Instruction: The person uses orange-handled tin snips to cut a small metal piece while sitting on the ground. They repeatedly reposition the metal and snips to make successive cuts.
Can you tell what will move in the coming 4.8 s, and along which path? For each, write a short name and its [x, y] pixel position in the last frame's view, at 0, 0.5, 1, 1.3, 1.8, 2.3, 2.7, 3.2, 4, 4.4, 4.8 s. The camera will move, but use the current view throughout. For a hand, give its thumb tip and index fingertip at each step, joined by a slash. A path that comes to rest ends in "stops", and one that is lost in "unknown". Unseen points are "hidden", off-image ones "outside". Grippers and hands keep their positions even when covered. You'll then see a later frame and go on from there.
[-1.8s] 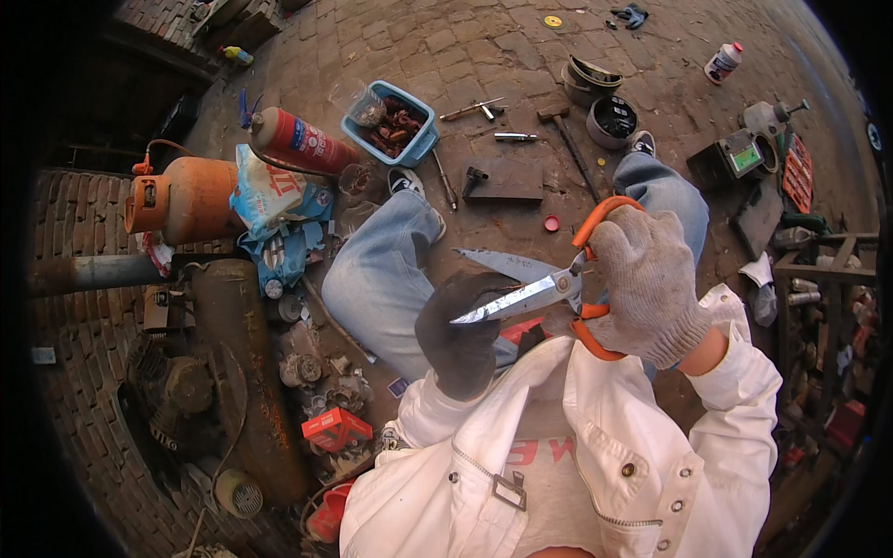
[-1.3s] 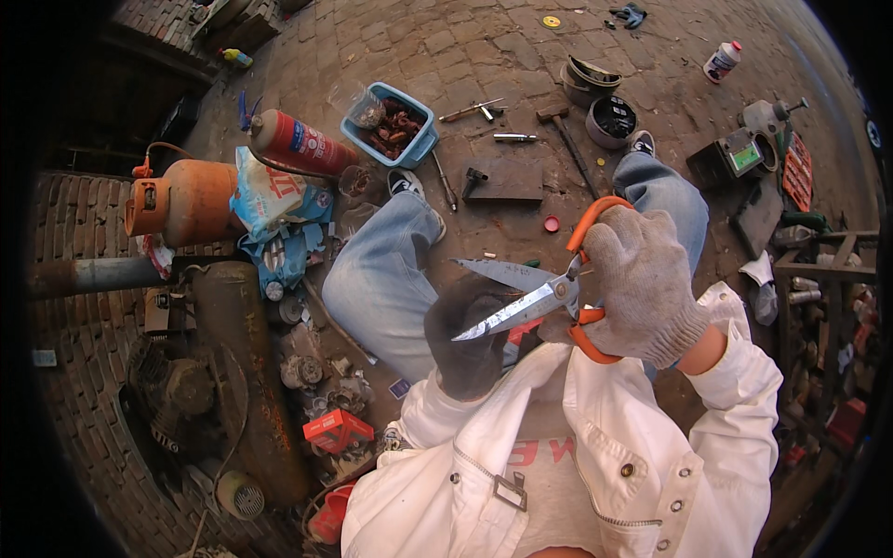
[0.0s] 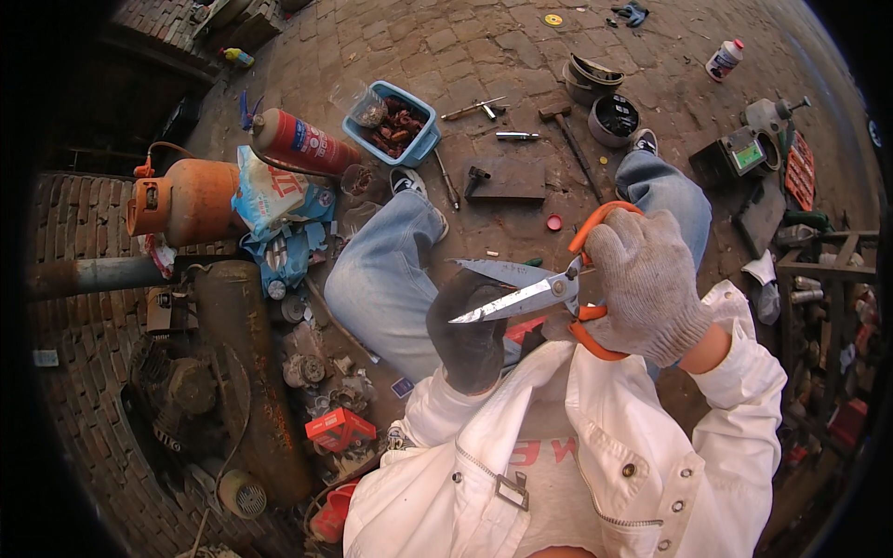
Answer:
orange-handled tin snips: [560, 287] [557, 287] [580, 264] [594, 244] [612, 168] [652, 123] [634, 47] [634, 63] [623, 88] [605, 99] [604, 50]
thin metal strip: hidden hidden [501, 281] [523, 267] [556, 242] [570, 193] [572, 116] [557, 130] [532, 130] [548, 130] hidden
left hand: [490, 312]/[487, 262] [480, 302]/[489, 295] [476, 287]/[496, 274] [502, 274]/[517, 262] [542, 251]/[544, 233] [525, 199]/[531, 166] [541, 159]/[547, 135] [528, 133]/[533, 130] [515, 145]/[521, 127] [532, 138]/[535, 127] [496, 136]/[503, 145]
right hand: [580, 318]/[590, 257] [575, 319]/[591, 262] [585, 302]/[593, 255] [551, 286]/[558, 249] [609, 229]/[611, 227] [636, 172]/[651, 173] [613, 111]/[619, 97] [613, 138]/[626, 119] [584, 126]/[583, 106] [569, 133]/[560, 110] [594, 89]/[588, 84]

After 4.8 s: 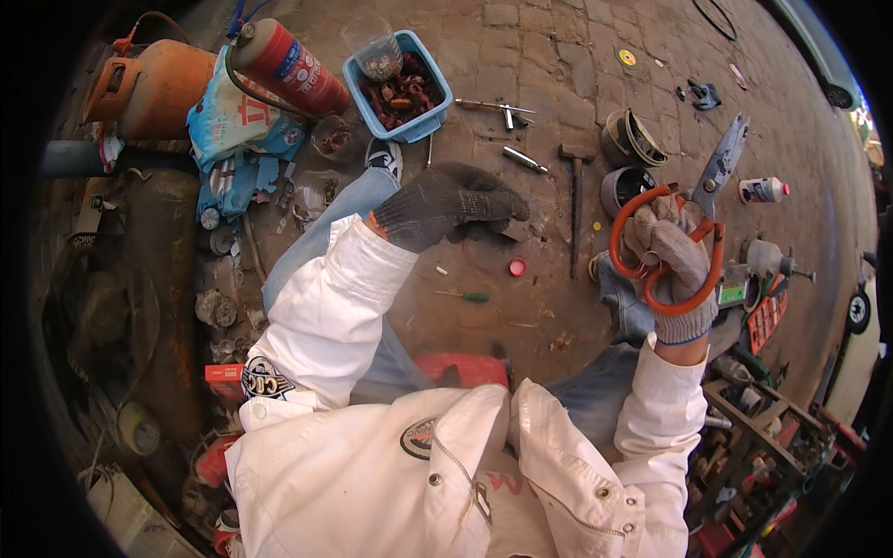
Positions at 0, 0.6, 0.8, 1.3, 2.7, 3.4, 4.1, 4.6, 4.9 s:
orange-handled tin snips: [702, 199] [667, 199] [685, 191] [717, 196] [695, 187] [653, 210] [652, 196] [601, 206] [589, 214]
left hand: [515, 206]/[516, 212] [504, 172]/[518, 180] [481, 154]/[490, 158] [466, 195]/[469, 192] [587, 237]/[597, 221] [580, 230]/[587, 206] [508, 153]/[522, 146] [469, 122]/[476, 113] [395, 90]/[396, 72]
right hand: [660, 234]/[656, 219] [624, 236]/[617, 218] [637, 229]/[631, 207] [670, 223]/[657, 210] [638, 200]/[648, 189] [586, 264]/[599, 254] [590, 223]/[587, 224] [549, 255]/[546, 245] [545, 265]/[553, 263]

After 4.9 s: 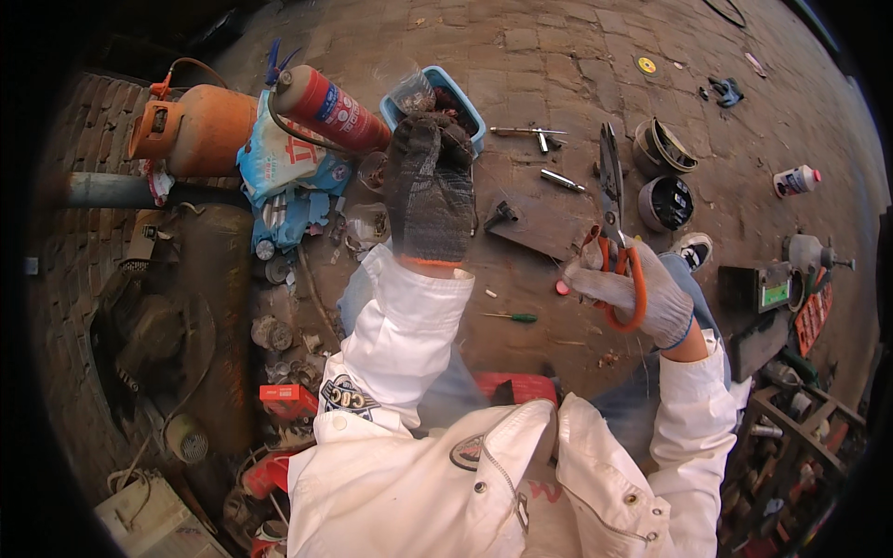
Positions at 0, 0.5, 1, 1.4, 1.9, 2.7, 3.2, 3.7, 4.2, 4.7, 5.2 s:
orange-handled tin snips: [613, 226] [616, 216] [713, 177] [589, 188] [612, 184] [659, 189] [690, 206] [691, 230] [687, 237] [653, 226] [664, 204]
thin metal strip: hidden hidden hidden hidden [493, 135] [581, 223] [593, 236] [591, 247] [588, 240] hidden hidden
left hand: [425, 130]/[424, 114] [403, 128]/[407, 118] [449, 128]/[441, 123] [524, 149]/[517, 143] [507, 149]/[498, 119] [566, 218]/[564, 208] [580, 242]/[584, 234] [576, 259]/[587, 256] [561, 255]/[568, 236] [551, 259]/[561, 245] [563, 270]/[575, 253]
right hand: [575, 277]/[585, 276] [578, 269]/[587, 273] [663, 180]/[656, 178] [535, 236]/[539, 228] [556, 232]/[575, 239] [591, 238]/[597, 238] [609, 250]/[624, 236] [609, 251]/[627, 234] [617, 246]/[635, 209] [606, 248]/[602, 227] [591, 260]/[593, 248]

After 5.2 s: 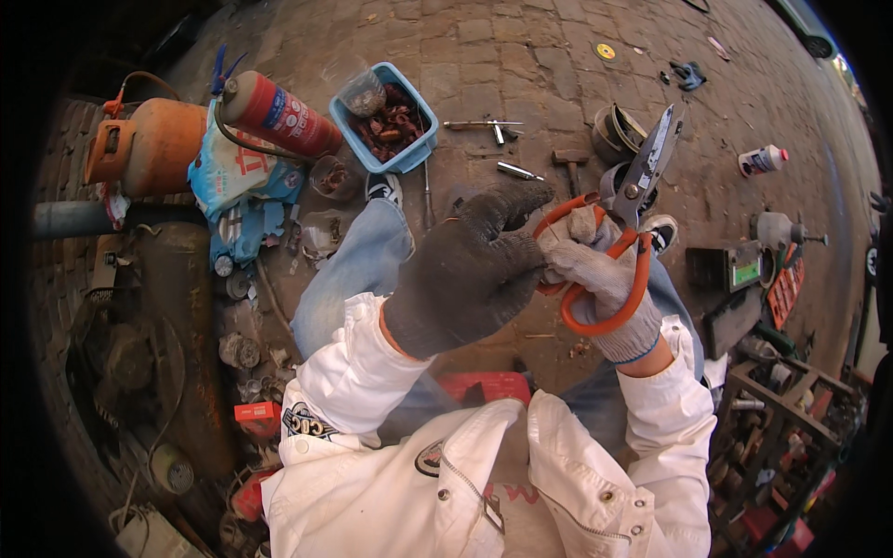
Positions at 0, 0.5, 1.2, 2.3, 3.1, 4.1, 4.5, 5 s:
orange-handled tin snips: [631, 197] [646, 201] [614, 252] [669, 224] [679, 199] [607, 192] [613, 193] [623, 184]
thin metal strip: hidden hidden [537, 259] [520, 246] hidden [543, 245] hidden hidden
left hand: [525, 273]/[537, 255] [498, 250]/[505, 231] [525, 269]/[528, 254] [508, 267]/[518, 227] [438, 203]/[432, 177] [529, 255]/[534, 239] [507, 231]/[507, 223] [508, 235]/[510, 233]
right hand: [555, 261]/[556, 247] [608, 228]/[603, 211] [568, 269]/[570, 245] [582, 258]/[589, 239] [616, 253]/[632, 244] [579, 239]/[561, 245] [570, 223]/[549, 230] [551, 243]/[554, 227]

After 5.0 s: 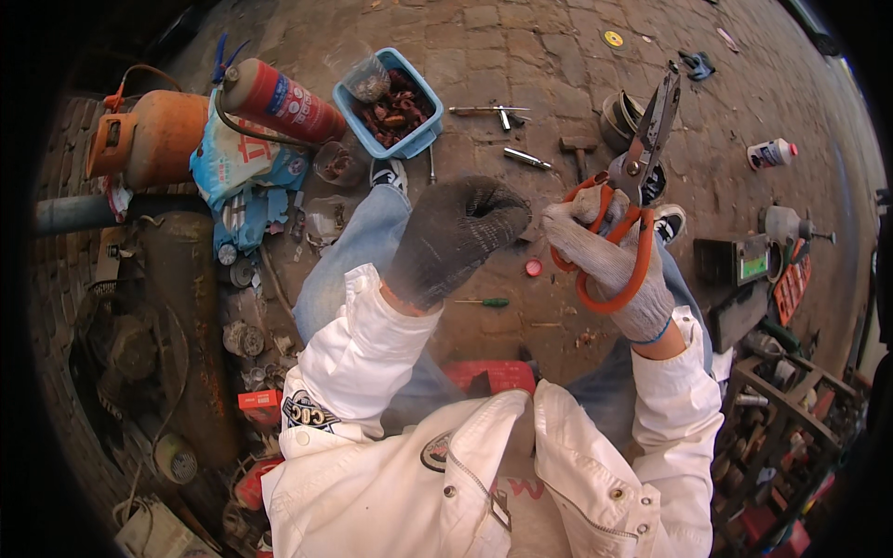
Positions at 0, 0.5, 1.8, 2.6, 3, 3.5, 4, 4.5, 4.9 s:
orange-handled tin snips: [632, 170] [615, 151] [515, 204] [516, 211] [524, 214] [563, 193] [597, 164] [587, 158] [569, 177]
left hand: [514, 220]/[516, 219] [499, 190]/[502, 184] [483, 195]/[483, 183] [498, 208]/[503, 190] [475, 177]/[472, 177] [418, 148]/[413, 152] [516, 219]/[516, 214] [515, 236]/[513, 221] [499, 243]/[500, 231]
right hand: [558, 229]/[561, 213] [564, 192]/[567, 183] [510, 246]/[544, 206] [504, 241]/[528, 236] [501, 241]/[543, 218] [544, 268]/[542, 262] [535, 204]/[555, 186] [537, 214]/[558, 204] [553, 274]/[559, 257]

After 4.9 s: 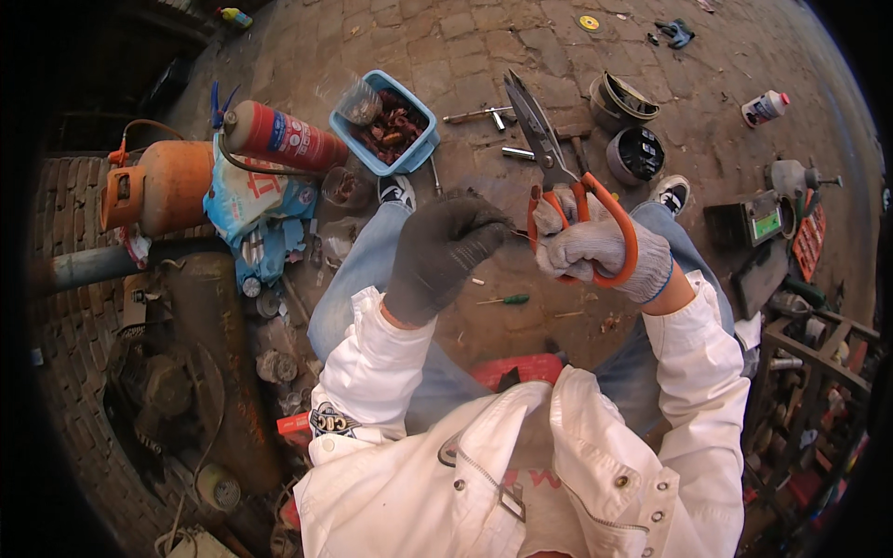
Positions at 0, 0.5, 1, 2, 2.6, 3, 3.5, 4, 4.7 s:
orange-handled tin snips: [551, 162] [575, 164] [561, 179] [603, 134] [598, 161] [537, 214] [532, 220] [529, 228] [551, 205]
thin metal strip: [520, 233] [516, 234] [509, 238] [522, 229] [465, 259] [471, 234] hidden hidden hidden
left hand: [499, 236]/[499, 225] [481, 223]/[492, 217] [494, 219]/[496, 229] [501, 235]/[519, 235] [470, 216]/[480, 246] [448, 218]/[474, 218] [458, 226]/[482, 212] [470, 233]/[487, 238] [449, 220]/[476, 234]
right hand: [552, 256]/[556, 240] [553, 260]/[567, 243] [519, 248]/[539, 221] [535, 230]/[545, 214] [541, 219]/[564, 174] [553, 245]/[560, 195] [546, 249]/[559, 203] [540, 262]/[551, 225] [539, 244]/[554, 201]

